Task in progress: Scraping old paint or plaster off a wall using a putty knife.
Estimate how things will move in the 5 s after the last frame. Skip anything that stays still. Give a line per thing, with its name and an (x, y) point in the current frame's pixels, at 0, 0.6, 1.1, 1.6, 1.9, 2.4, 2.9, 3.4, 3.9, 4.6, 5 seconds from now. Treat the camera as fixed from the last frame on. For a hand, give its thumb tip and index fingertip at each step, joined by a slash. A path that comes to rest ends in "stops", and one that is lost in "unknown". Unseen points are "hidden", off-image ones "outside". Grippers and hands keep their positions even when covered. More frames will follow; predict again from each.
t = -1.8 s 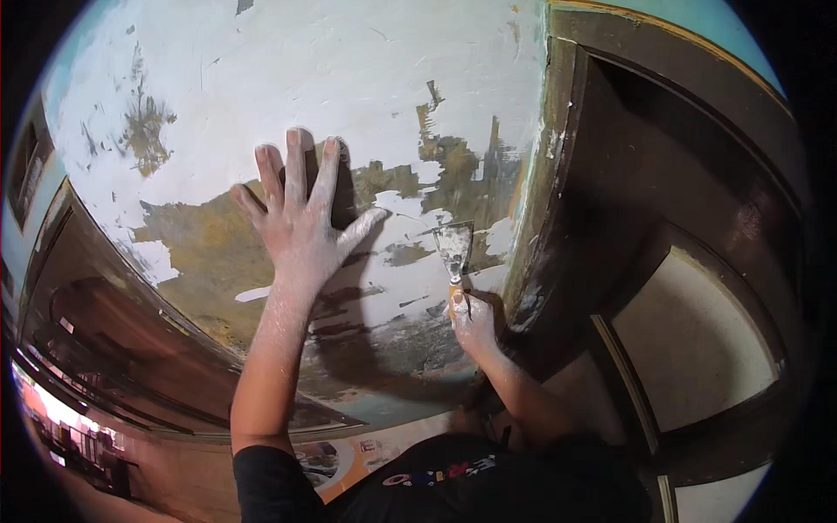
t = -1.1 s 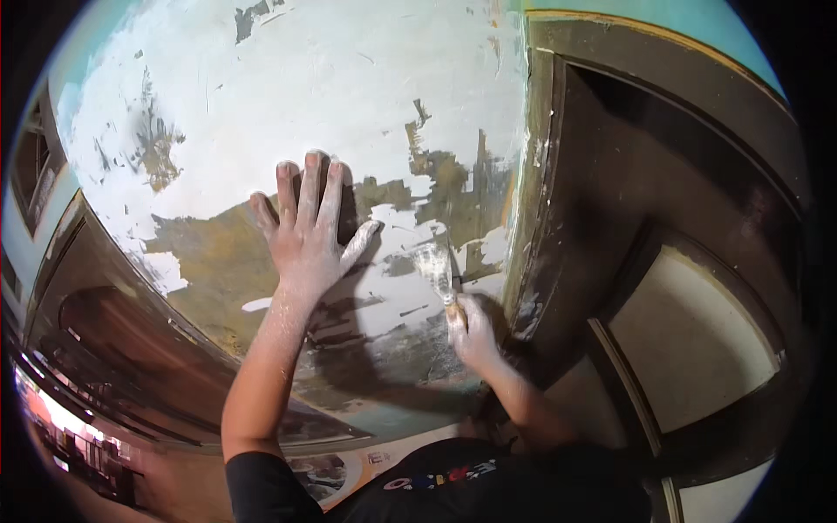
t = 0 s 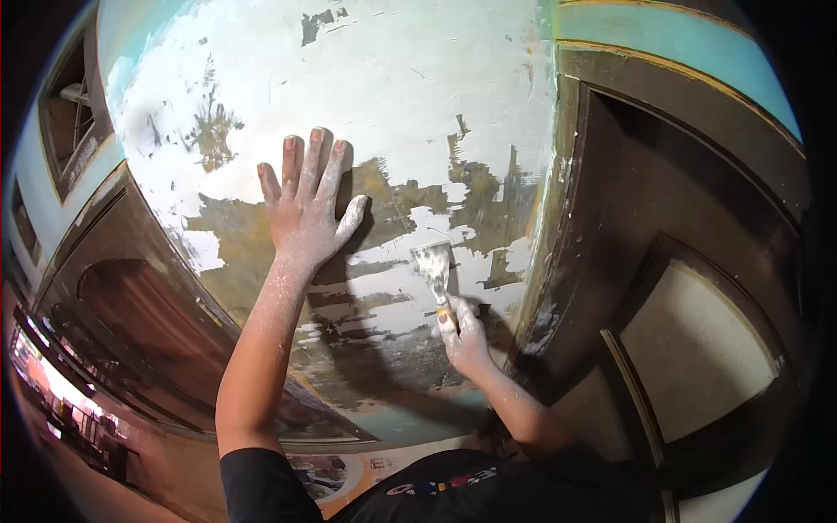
putty knife with yellow handle: (438, 286) (450, 241) (442, 274) (375, 380) (358, 376) (357, 334) (362, 334) (346, 341) (332, 340) (363, 319) (372, 325)
right hand: (441, 311)/(440, 299) (452, 285)/(452, 263) (448, 310)/(446, 299) (413, 366)/(411, 360) (381, 281)/(371, 267) (383, 266)/(365, 256) (388, 268)/(371, 253) (400, 239)/(386, 216) (420, 211)/(410, 182) (445, 271)/(444, 246) (479, 269)/(481, 242)

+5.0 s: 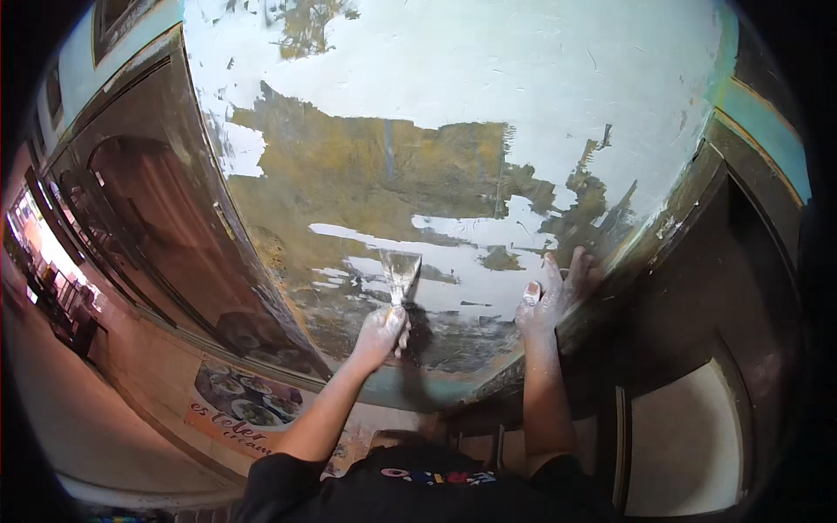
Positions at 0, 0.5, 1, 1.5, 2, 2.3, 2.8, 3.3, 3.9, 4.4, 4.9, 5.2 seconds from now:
putty knife with yellow handle: (399, 290) (414, 299) (416, 276) (424, 310) (440, 303) (441, 322) (422, 332) (412, 321) (410, 327) (431, 320) (430, 335) (441, 321)
left hand: (402, 309)/(405, 328) (419, 316)/(421, 335) (418, 297)/(418, 319) (427, 325)/(427, 343) (442, 322)/(440, 340) (444, 336)/(442, 352) (423, 345)/(423, 360) (410, 333)/(411, 347) (413, 338)/(410, 351) (431, 334)/(428, 346) (438, 350)/(432, 354) (440, 338)/(441, 347)
right hand: (535, 278)/(549, 252) (530, 284)/(546, 258) (528, 284)/(543, 259) (523, 284)/(537, 261) (521, 287)/(535, 264) (518, 292)/(532, 267) (520, 296)/(534, 271) (508, 289)/(526, 264) (484, 280)/(493, 255) (536, 251)/(555, 214) (521, 253)/(532, 223) (519, 258)/(533, 228)

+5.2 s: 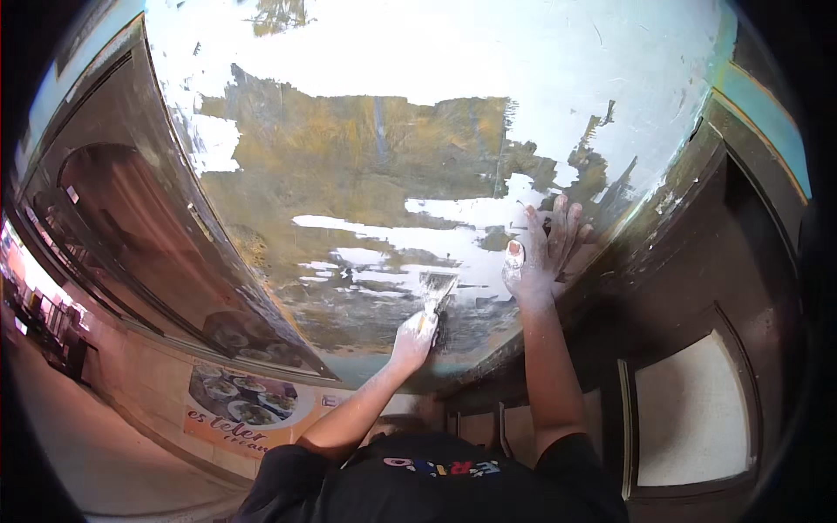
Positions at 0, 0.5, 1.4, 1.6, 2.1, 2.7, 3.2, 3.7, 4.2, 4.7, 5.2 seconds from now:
putty knife with yellow handle: (432, 305) (426, 333) (417, 315) (423, 296) (423, 314) (417, 315) (419, 299) (414, 318) (420, 307) (422, 322) (417, 311)
left hand: (433, 323)/(434, 332) (428, 337)/(427, 348) (422, 322)/(421, 336) (425, 313)/(422, 327) (426, 320)/(425, 334) (418, 319)/(419, 336) (420, 312)/(420, 331) (422, 319)/(422, 337) (429, 318)/(426, 329) (424, 331)/(429, 338) (419, 322)/(422, 332)
right hand: (512, 236)/(526, 205) (502, 239)/(512, 210) (501, 247)/(505, 219) (501, 249)/(506, 221) (498, 251)/(504, 223) (495, 248)/(499, 223) (496, 249)/(501, 224) (492, 253)/(498, 227) (493, 256)/(498, 231) stops

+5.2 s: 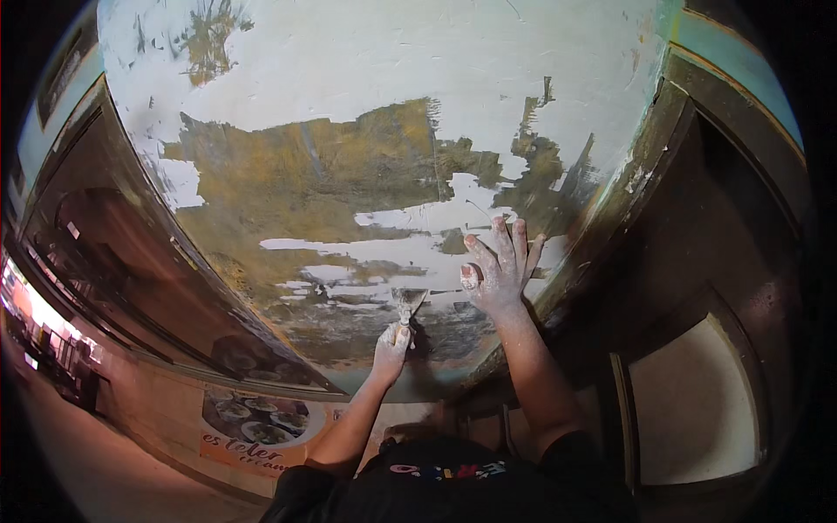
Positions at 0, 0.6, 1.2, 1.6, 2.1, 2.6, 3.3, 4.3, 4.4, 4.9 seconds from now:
putty knife with yellow handle: (404, 320) (408, 283) (388, 314) (445, 310) (475, 315) (476, 295) (501, 294) (502, 283) (509, 283) (493, 312)
left hand: (407, 331)/(411, 341) (406, 306)/(412, 317) (380, 317)/(405, 321) (384, 321)/(387, 322) (322, 257)/(310, 230) (330, 243)/(314, 206) (375, 213)/(377, 168) (426, 229)/(445, 191) (428, 231)/(449, 194) (433, 286)/(449, 258)
right hand: (464, 261)/(467, 238) (466, 262)/(468, 238) (415, 326)/(414, 305) (439, 323)/(429, 314) (477, 319)/(462, 319) (471, 310)/(461, 319) (499, 310)/(497, 301) (501, 305)/(491, 305) (504, 299)/(494, 302) (493, 312)/(479, 324)

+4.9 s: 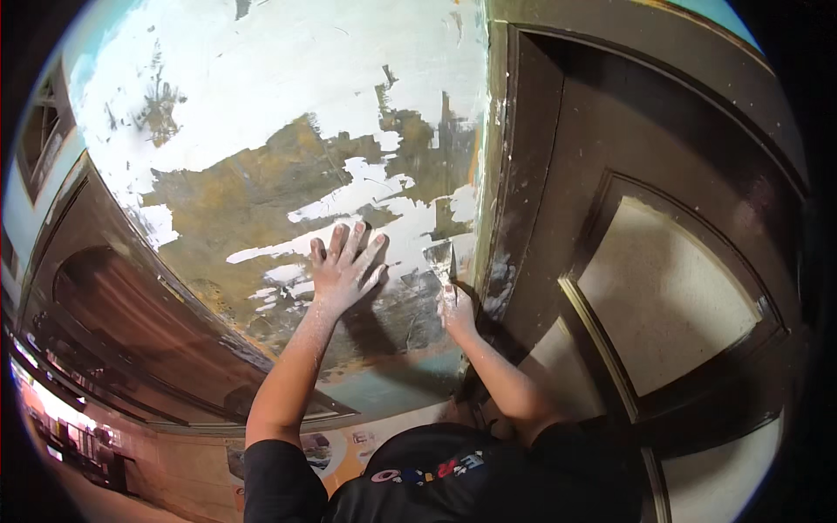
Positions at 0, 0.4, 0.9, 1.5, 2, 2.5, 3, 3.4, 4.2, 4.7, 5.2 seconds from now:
putty knife with yellow handle: (445, 278) (447, 283) (444, 259) (457, 241) (464, 234) (438, 255) (400, 202) (403, 178) (378, 160) (372, 159) (371, 130)
left hand: (379, 267)/(383, 237) (379, 271)/(379, 238) (373, 272)/(371, 242) (383, 264)/(384, 231) (409, 228)/(411, 189) (375, 226)/(370, 183) (352, 241)/(344, 200) (329, 191)/(312, 142) (273, 139)/(256, 89) (283, 158)/(268, 109) (278, 159)/(264, 110)
right hand: (444, 278)/(436, 294) (449, 286)/(445, 295) (443, 271)/(438, 279) (457, 249)/(453, 251) (458, 253)/(458, 254) (437, 260)/(435, 258) (410, 230)/(408, 215) (407, 208)/(404, 184) (383, 189)/(380, 166) (378, 185)/(376, 163) (372, 166)/(376, 131)

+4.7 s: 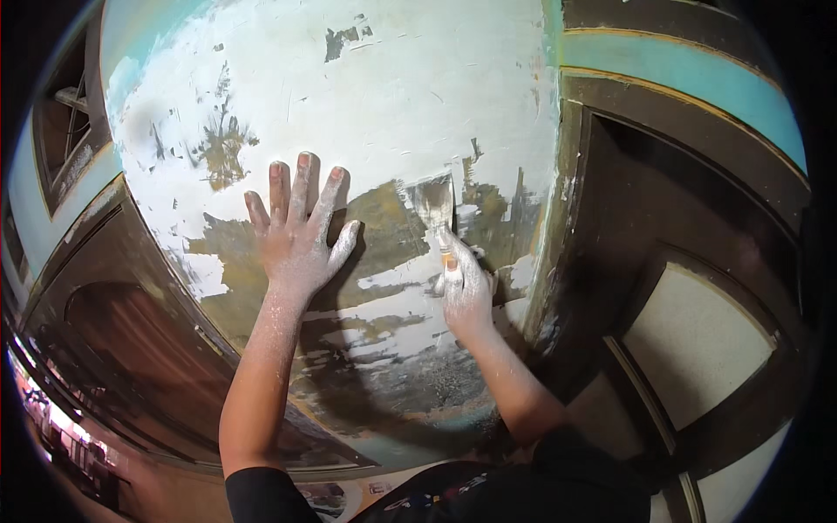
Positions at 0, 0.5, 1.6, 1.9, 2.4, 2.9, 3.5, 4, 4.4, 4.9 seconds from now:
putty knife with yellow handle: (442, 230) (445, 202) (427, 124) (415, 87) (394, 77) (381, 41) outside (396, 217) (396, 243) (424, 259)
right hand: (450, 257)/(445, 235) (445, 239)/(450, 204) (432, 165)/(435, 132) (424, 126)/(428, 93) (403, 114)/(404, 80) (386, 71)/(389, 44) (373, 9)/outside (397, 259)/(400, 229) (392, 280)/(399, 247) (421, 292)/(423, 262)

